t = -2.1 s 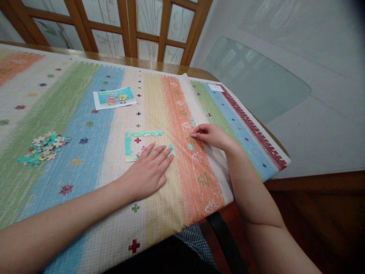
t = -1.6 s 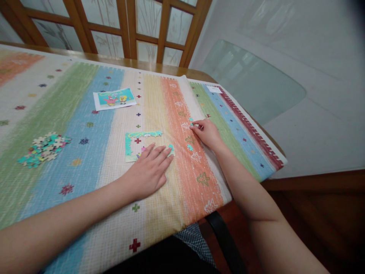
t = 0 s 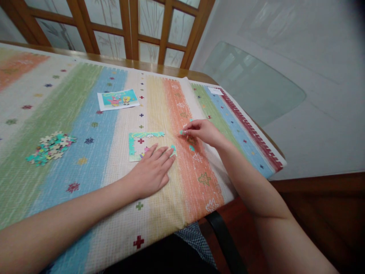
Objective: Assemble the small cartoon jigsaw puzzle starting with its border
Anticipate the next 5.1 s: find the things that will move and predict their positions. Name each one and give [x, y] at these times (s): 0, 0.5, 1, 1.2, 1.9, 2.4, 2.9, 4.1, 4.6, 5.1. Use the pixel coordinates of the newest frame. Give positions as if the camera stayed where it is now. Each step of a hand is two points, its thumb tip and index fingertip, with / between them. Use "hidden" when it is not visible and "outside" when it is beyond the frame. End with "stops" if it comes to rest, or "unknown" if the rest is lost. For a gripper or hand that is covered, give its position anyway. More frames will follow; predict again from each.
turquoise puzzle piece: [181, 132] [170, 143] [171, 144] [172, 144] [173, 142] [174, 136] [172, 133] [174, 132] [179, 130] [179, 130]
left hand: [168, 173]/[174, 159] [168, 172]/[174, 159] [168, 172]/[174, 159] [168, 172]/[174, 159] [168, 172]/[174, 159] [168, 172]/[174, 160] [166, 172]/[175, 158] [161, 149]/[162, 138] stops
right hand: [181, 133]/[183, 133] [170, 142]/[171, 144] [173, 143]/[172, 144] [174, 144]/[172, 144] [170, 140]/[173, 139] [172, 134]/[173, 133] [170, 131]/[172, 130] [176, 130]/[174, 130] [190, 140]/[188, 139] [192, 149]/[193, 145]

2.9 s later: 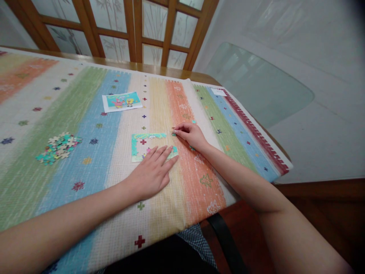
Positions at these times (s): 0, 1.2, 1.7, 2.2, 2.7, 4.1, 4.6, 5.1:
turquoise puzzle piece: [174, 134] [176, 133] [181, 132] stops
turquoise puzzle piece: [192, 148] [192, 148] [192, 148] [193, 147] [193, 141] [189, 128] stops
left hand: [167, 173]/[177, 159] [163, 150]/[164, 139] stops
right hand: [172, 132]/[174, 132] [178, 131]/[176, 132] [192, 141]/[190, 140] [194, 150]/[194, 146] [191, 144]/[193, 142] [196, 116]/[195, 118] [195, 122]/[195, 124] [188, 122]/[188, 119]

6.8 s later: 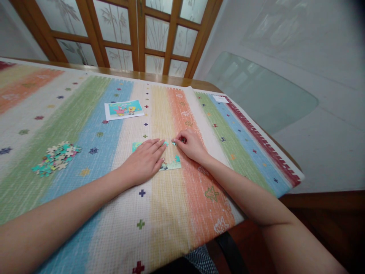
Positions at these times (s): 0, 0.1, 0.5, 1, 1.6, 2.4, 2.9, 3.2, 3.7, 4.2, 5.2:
turquoise puzzle piece: [183, 140] [183, 140] [183, 140] [183, 139] [178, 145] [175, 148] stops
turquoise puzzle piece: [191, 136] [191, 136] [191, 136] [191, 136] [191, 136] [191, 136] [191, 136] [191, 136] [191, 136] [191, 137] [176, 147]
left hand: [164, 159]/[165, 147] [164, 159]/[165, 147] [164, 159]/[166, 147] [163, 159]/[166, 148] [164, 159]/[165, 148] [171, 151]/[175, 142] [173, 152]/[176, 145] [172, 152]/[176, 144] stops
right hand: [174, 140]/[178, 143] [174, 141]/[177, 143] [194, 120]/[194, 124] [181, 141]/[181, 141] [184, 149]/[177, 148] [178, 152]/[177, 155] [201, 133]/[196, 131] [187, 145]/[184, 143] [191, 153]/[188, 154] [191, 138]/[190, 137] [178, 149]/[181, 153]

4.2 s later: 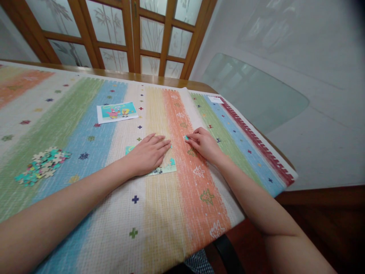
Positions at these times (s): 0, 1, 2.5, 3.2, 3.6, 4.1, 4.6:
turquoise puzzle piece: [170, 151] [170, 151] [170, 151] [170, 151] [194, 146] [194, 148] [189, 149]
turquoise puzzle piece: [186, 139] [170, 150] [169, 150] [170, 154] stops
right hand: [187, 140]/[185, 138] [173, 152]/[176, 156] [173, 156]/[170, 153] [199, 131]/[195, 131] [197, 149]/[193, 145] [195, 149]/[195, 147] [189, 151]/[189, 149]

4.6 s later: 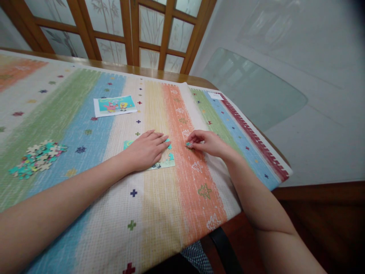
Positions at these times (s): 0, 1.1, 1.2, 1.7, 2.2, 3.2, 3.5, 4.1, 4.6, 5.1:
turquoise puzzle piece: [188, 144] [171, 146] [171, 146] [170, 149] [170, 150] [166, 139] [165, 140] [166, 136] [166, 139] [165, 139]
left hand: [163, 152]/[169, 144] [163, 151]/[170, 144] [163, 151]/[170, 144] [164, 150]/[170, 144] [164, 149]/[169, 143] [120, 151]/[134, 143] [117, 146]/[128, 141] [116, 146]/[128, 141] [118, 147]/[128, 141] [119, 148]/[128, 142]
right hand: [188, 146]/[188, 144] [172, 147]/[170, 148] [174, 146]/[172, 147] [172, 153]/[173, 151] [172, 151]/[175, 150] [166, 137]/[164, 138] [167, 139]/[165, 138] [169, 135]/[165, 132] [167, 139]/[167, 137] [165, 139]/[164, 139]

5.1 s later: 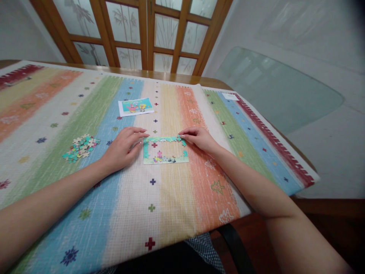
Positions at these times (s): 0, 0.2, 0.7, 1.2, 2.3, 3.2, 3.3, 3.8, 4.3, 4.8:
left hand: [141, 143]/[149, 138] [142, 143]/[149, 138] [158, 151]/[166, 144] [175, 151]/[177, 142] [176, 151]/[177, 142] [175, 149]/[179, 142] stops
right hand: [180, 137]/[178, 137] [179, 137]/[177, 138] [178, 137]/[176, 138] [184, 139]/[182, 137] [180, 140]/[181, 139] [182, 141]/[178, 140] [182, 141]/[178, 140] [184, 140]/[180, 140] [184, 141]/[181, 143] [187, 143]/[182, 145]

